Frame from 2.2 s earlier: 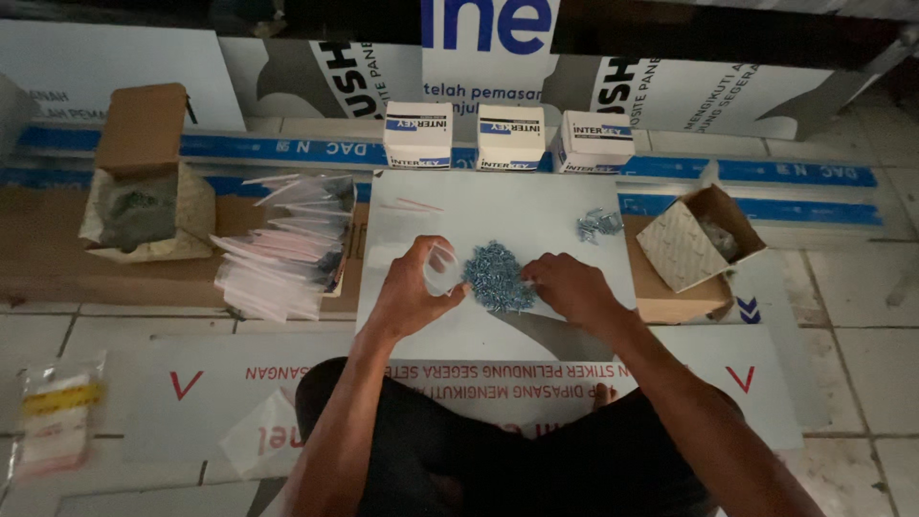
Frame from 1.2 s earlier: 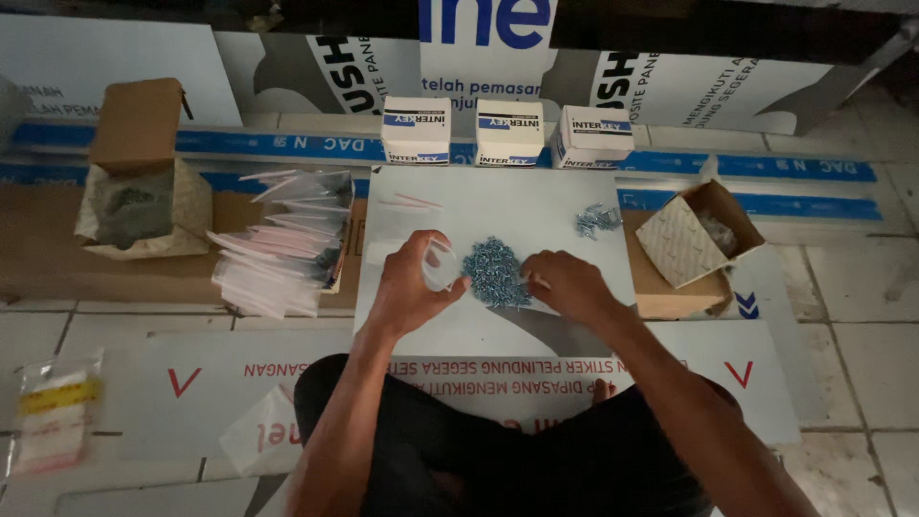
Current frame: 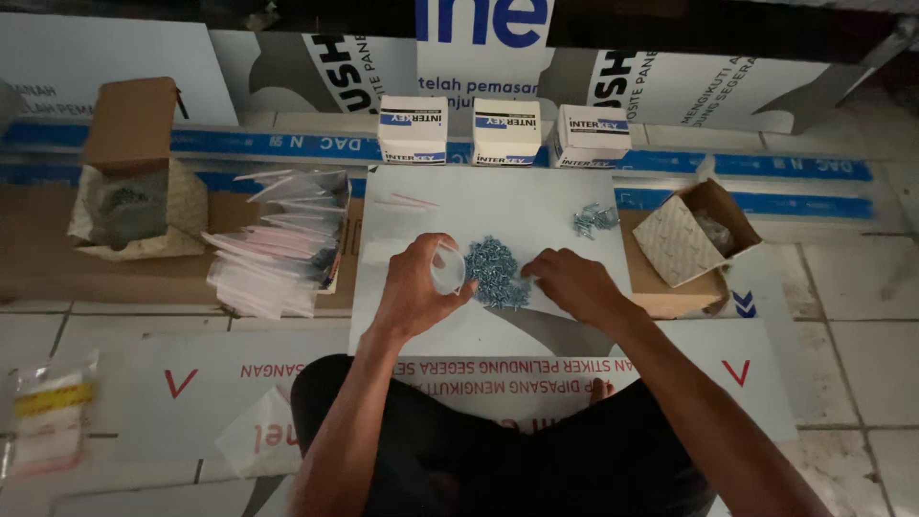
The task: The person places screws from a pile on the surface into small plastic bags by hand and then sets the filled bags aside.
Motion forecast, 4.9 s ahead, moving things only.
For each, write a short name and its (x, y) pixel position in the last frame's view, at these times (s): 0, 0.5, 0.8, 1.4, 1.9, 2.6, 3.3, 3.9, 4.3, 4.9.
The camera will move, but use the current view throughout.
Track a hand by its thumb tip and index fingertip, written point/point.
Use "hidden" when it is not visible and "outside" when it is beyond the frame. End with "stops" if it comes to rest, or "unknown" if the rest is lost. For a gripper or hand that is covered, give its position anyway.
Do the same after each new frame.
right hand: (535, 281)/(526, 276) (531, 270)/(532, 262) (467, 256)/(469, 244) (530, 280)/(525, 275) (537, 262)/(535, 264) (537, 270)/(536, 270) (469, 266)/(473, 260) (520, 272)/(520, 258) (529, 270)/(530, 265) (519, 253)/(517, 243)

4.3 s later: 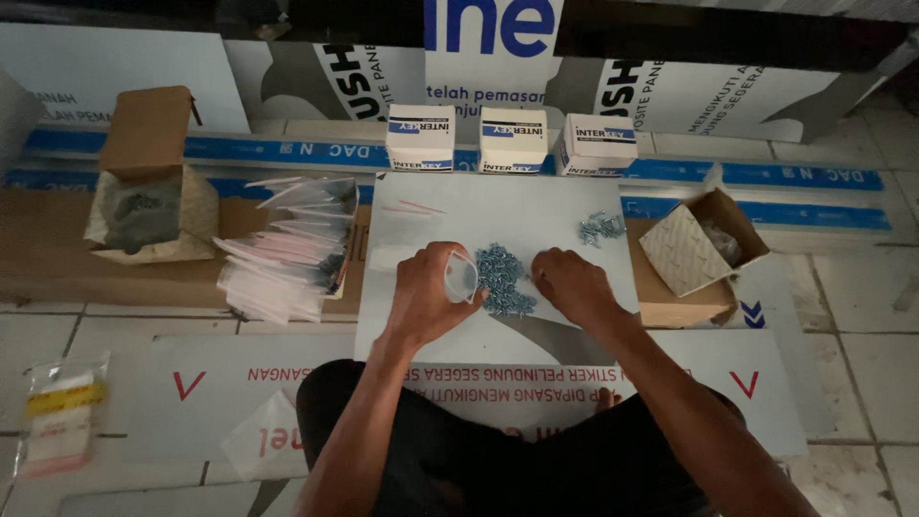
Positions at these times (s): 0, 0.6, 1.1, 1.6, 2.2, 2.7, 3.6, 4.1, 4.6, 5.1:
left hand: (484, 290)/(468, 257) (482, 295)/(468, 257) (481, 294)/(467, 256) (489, 292)/(474, 255) (472, 286)/(454, 248) (470, 288)/(453, 251) (472, 286)/(457, 250) (478, 289)/(462, 254) (474, 283)/(455, 252) (467, 282)/(451, 248)
right hand: (537, 276)/(538, 271) (526, 258)/(524, 248) (548, 269)/(542, 265) (513, 253)/(511, 242) (495, 258)/(484, 247) (502, 247)/(497, 241) (507, 267)/(498, 258) (518, 253)/(516, 249) (496, 241)/(486, 226) (528, 243)/(523, 234)

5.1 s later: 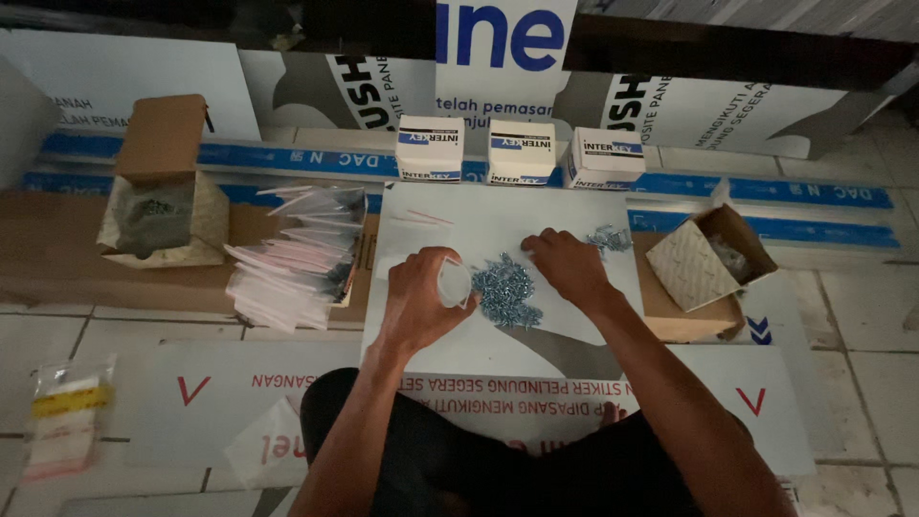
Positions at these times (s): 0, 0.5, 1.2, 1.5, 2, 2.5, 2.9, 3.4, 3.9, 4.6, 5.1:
right hand: (534, 257)/(529, 248) (519, 248)/(519, 247) (538, 268)/(533, 264) (537, 263)/(540, 261) (512, 259)/(509, 254) (534, 276)/(530, 273) (537, 278)/(538, 277) (478, 274)/(473, 257) (548, 292)/(545, 281) (505, 264)/(502, 257) (542, 286)/(541, 283)

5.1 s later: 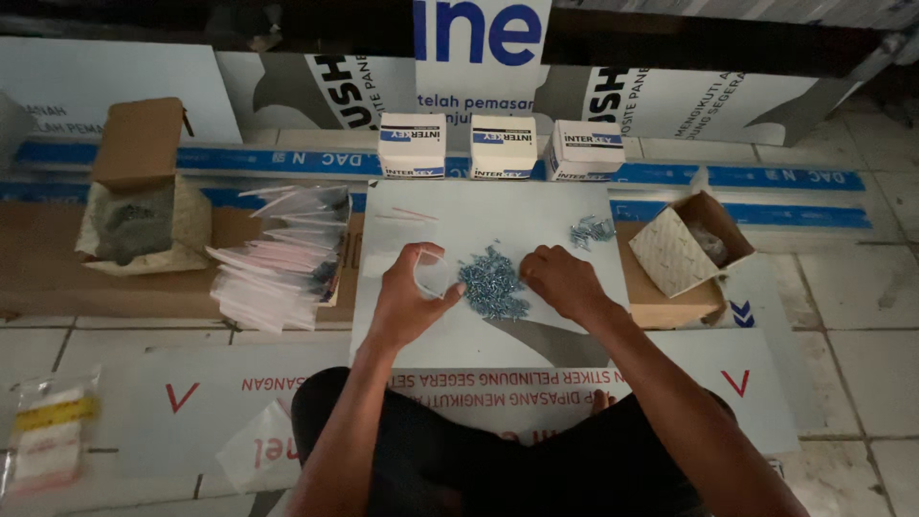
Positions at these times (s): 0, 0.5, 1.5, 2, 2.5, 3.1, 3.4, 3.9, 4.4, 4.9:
small clear zip bag: (434, 274) (415, 273) (415, 286) (369, 260) (353, 247) (379, 249) (384, 251) (408, 252) (445, 280) (456, 281)
left hand: (460, 288)/(437, 251) (442, 283)/(439, 243) (397, 295)/(436, 243) (295, 248)/(339, 186) (285, 231)/(324, 174) (356, 242)/(385, 195) (382, 248)/(400, 205) (442, 276)/(441, 226) (465, 299)/(455, 259) (487, 301)/(463, 257)
right hand: (526, 277)/(525, 274) (501, 236)/(497, 225) (479, 206)/(470, 203) (535, 234)/(524, 226) (515, 249)/(508, 244) (513, 257)/(509, 254) (512, 259)/(504, 254) (514, 259)/(515, 255) (527, 266)/(516, 258) (527, 259)/(526, 260)

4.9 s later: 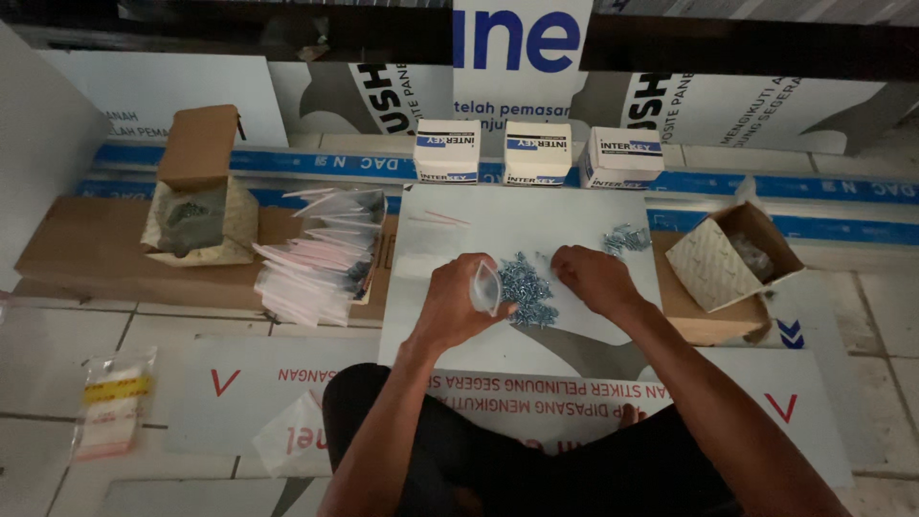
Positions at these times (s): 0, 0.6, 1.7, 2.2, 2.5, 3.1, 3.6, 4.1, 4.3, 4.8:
small clear zip bag: (485, 287) (484, 284) (480, 281) (479, 281) (479, 278) (478, 279) (468, 277) (456, 275) (451, 276) (459, 282)
left hand: (516, 308)/(493, 263) (514, 301)/(490, 266) (507, 295)/(482, 258) (507, 294)/(482, 261) (504, 291)/(479, 258) (503, 292)/(483, 261) (498, 286)/(471, 254) (486, 284)/(457, 254) (483, 283)/(454, 255) (486, 291)/(462, 261)
right hand: (558, 267)/(557, 268) (518, 266)/(514, 258) (510, 257)/(507, 250) (488, 267)/(487, 262) (493, 259)/(483, 253) (484, 267)/(478, 260) (557, 249)/(546, 245) (546, 253)/(550, 255) (543, 244)/(546, 247) (542, 256)/(542, 249)

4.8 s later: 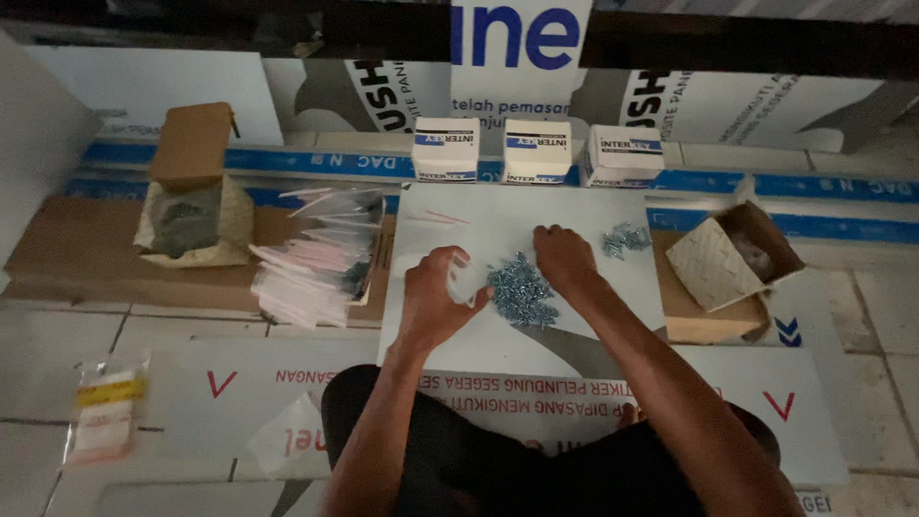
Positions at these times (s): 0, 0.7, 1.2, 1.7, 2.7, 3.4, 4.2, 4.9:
small clear zip bag: (462, 281) (465, 280) (465, 275) (440, 281) (462, 275) (442, 271) (446, 254) (437, 258)
left hand: (489, 291)/(465, 260) (492, 294)/(466, 256) (495, 289)/(473, 253) (445, 272)/(459, 236) (487, 296)/(483, 254) (409, 268)/(446, 227) (437, 236)/(468, 214) (441, 240)/(458, 217)
right hand: (543, 254)/(543, 248) (476, 259)/(469, 248) (506, 234)/(493, 225) (550, 270)/(547, 264) (471, 266)/(460, 257) (498, 311)/(478, 276) (523, 271)/(508, 258) (573, 263)/(561, 253)

